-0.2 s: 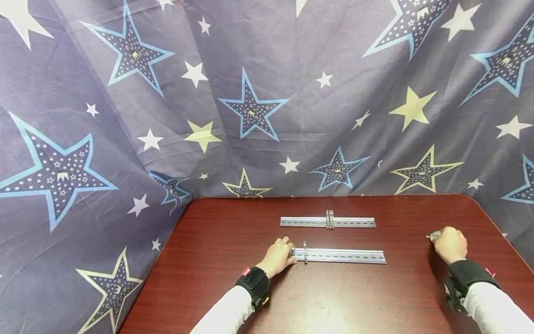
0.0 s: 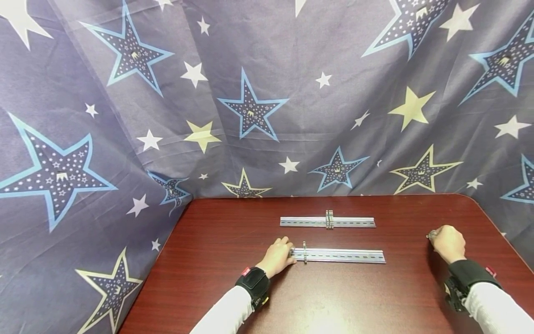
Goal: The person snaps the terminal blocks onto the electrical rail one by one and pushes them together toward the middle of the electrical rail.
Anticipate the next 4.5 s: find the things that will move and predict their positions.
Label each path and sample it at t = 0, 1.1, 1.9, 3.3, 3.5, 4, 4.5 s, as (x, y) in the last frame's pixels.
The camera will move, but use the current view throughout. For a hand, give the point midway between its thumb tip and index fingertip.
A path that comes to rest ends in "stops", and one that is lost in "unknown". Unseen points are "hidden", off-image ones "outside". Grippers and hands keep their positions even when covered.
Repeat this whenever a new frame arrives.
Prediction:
grey terminal block: (432, 237) (412, 232) (383, 232) (338, 240) (333, 242) (324, 247) (320, 252)
right hand: (421, 236) (402, 228) (374, 226) (331, 236) (327, 237) (318, 242) (314, 247)

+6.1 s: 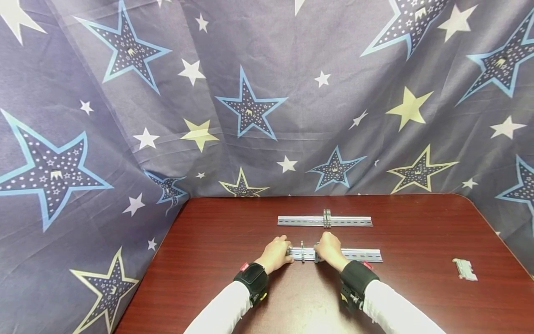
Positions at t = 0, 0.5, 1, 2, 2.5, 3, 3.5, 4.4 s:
right hand: (308, 246) (306, 245) (306, 242) (328, 243) (349, 240) (385, 243) (413, 250) (449, 256)

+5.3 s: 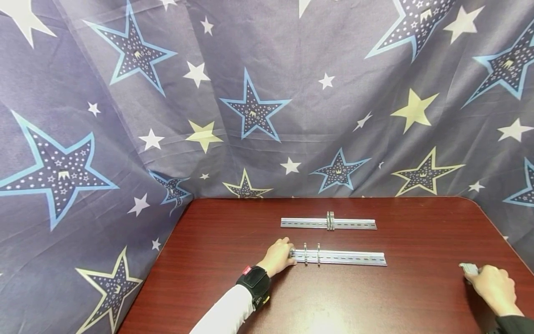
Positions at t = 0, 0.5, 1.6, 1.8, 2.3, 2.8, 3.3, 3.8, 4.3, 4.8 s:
grey terminal block: (470, 271) (469, 269) (459, 269) (456, 267) (427, 256) (399, 249) (377, 249) (358, 250) (348, 251) (339, 253)
right hand: (461, 275) (458, 274) (451, 263) (447, 261) (419, 250) (391, 246) (369, 244) (350, 244) (340, 246) (332, 248)

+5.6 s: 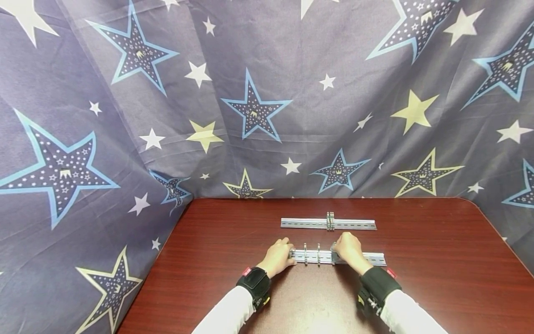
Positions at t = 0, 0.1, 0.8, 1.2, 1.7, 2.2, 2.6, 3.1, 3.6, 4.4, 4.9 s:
right hand: (326, 248) (326, 248) (324, 245) (324, 244) (324, 245) (321, 246) (322, 248) (320, 249) (324, 252) (327, 247) (343, 246)

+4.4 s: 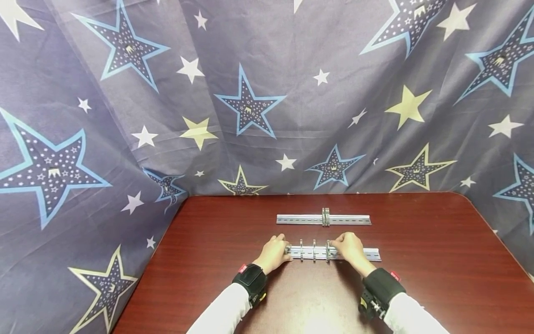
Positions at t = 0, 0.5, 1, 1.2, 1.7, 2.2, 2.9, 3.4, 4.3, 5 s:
left hand: (281, 252) (281, 253) (280, 252) (281, 252) (280, 252) (283, 244) (321, 245) (319, 248) (322, 248) (324, 247)
right hand: (322, 243) (338, 242) (347, 248) (349, 251) (352, 254) stops

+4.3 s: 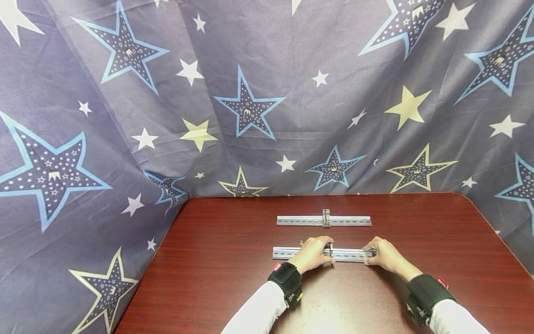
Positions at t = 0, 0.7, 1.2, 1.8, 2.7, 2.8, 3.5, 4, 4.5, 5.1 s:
grey terminal block: hidden hidden hidden (315, 251) (317, 252) (319, 252) (327, 252) stops
left hand: (322, 249) (325, 249) (314, 245) (304, 247) (307, 250) (309, 250) (317, 250) (320, 250) (321, 250) (316, 247)

